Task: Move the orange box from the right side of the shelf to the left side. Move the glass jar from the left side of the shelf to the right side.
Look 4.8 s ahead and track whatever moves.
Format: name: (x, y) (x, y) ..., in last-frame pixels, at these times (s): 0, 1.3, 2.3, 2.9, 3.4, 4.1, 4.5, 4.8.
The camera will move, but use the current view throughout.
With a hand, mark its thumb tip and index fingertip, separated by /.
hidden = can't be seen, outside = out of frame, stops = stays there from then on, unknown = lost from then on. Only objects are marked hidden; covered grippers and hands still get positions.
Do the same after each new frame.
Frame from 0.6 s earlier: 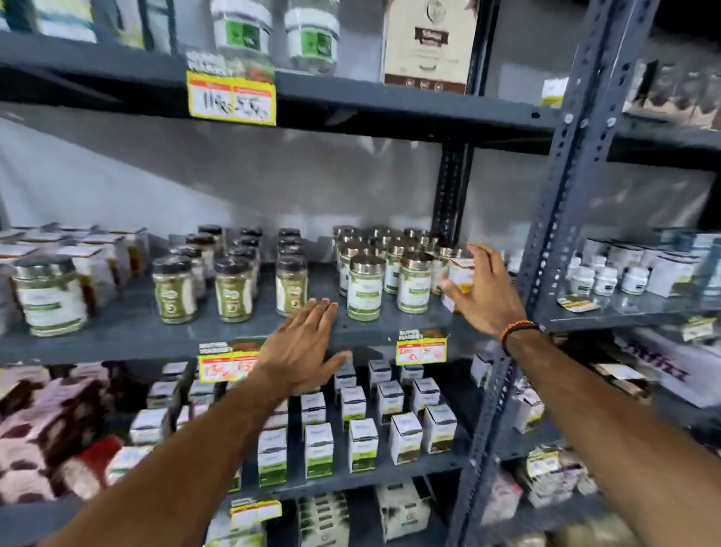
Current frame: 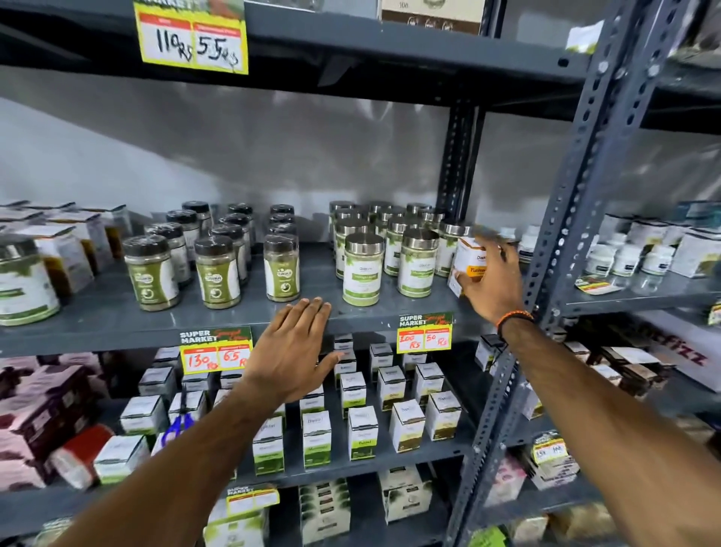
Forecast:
orange and white turmeric box: (469, 265) (35, 282) (71, 293) stops
glass jar with steel lid and white-green label: (20, 281) (20, 281) (51, 281) (36, 267) (325, 311) (489, 280) (470, 274) (465, 271)
left hand: (341, 350)/(322, 304) outside outside outside (27, 413)/(16, 367) (359, 341)/(334, 300) stops
right hand: (462, 277)/(478, 242) outside/(9, 244) outside/(13, 231) outside (247, 313)/(284, 280) (487, 263)/(513, 240) (465, 269)/(496, 238) (455, 301)/(477, 279)

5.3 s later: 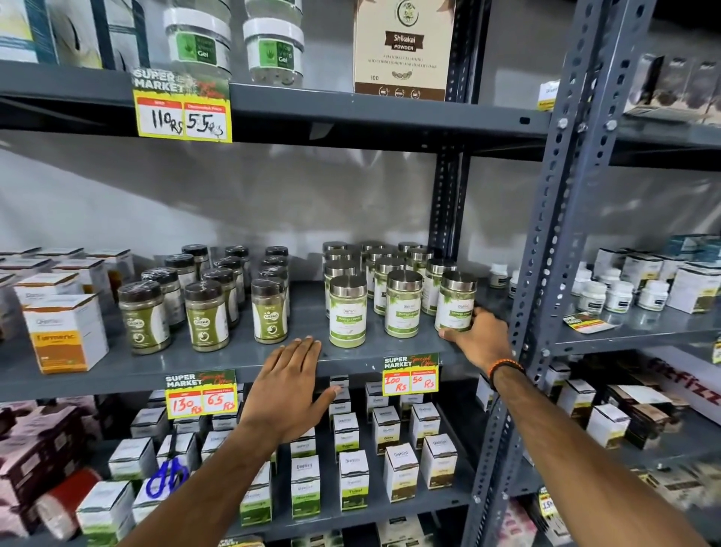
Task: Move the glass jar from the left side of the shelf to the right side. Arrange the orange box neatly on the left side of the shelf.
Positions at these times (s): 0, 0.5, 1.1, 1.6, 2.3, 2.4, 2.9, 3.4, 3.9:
orange and white turmeric box: (65, 334) (65, 334) (65, 334) (65, 334) (39, 329) (31, 329) stops
left hand: (338, 383)/(317, 336) (339, 383)/(317, 335) (156, 450)/(141, 399) outside outside outside stops
right hand: (440, 334)/(459, 317) (442, 333)/(464, 319) (336, 363)/(359, 328) (10, 358)/(57, 305) outside/(23, 296) outside/(16, 296) outside/(38, 317) outside/(16, 338) outside/(14, 340)

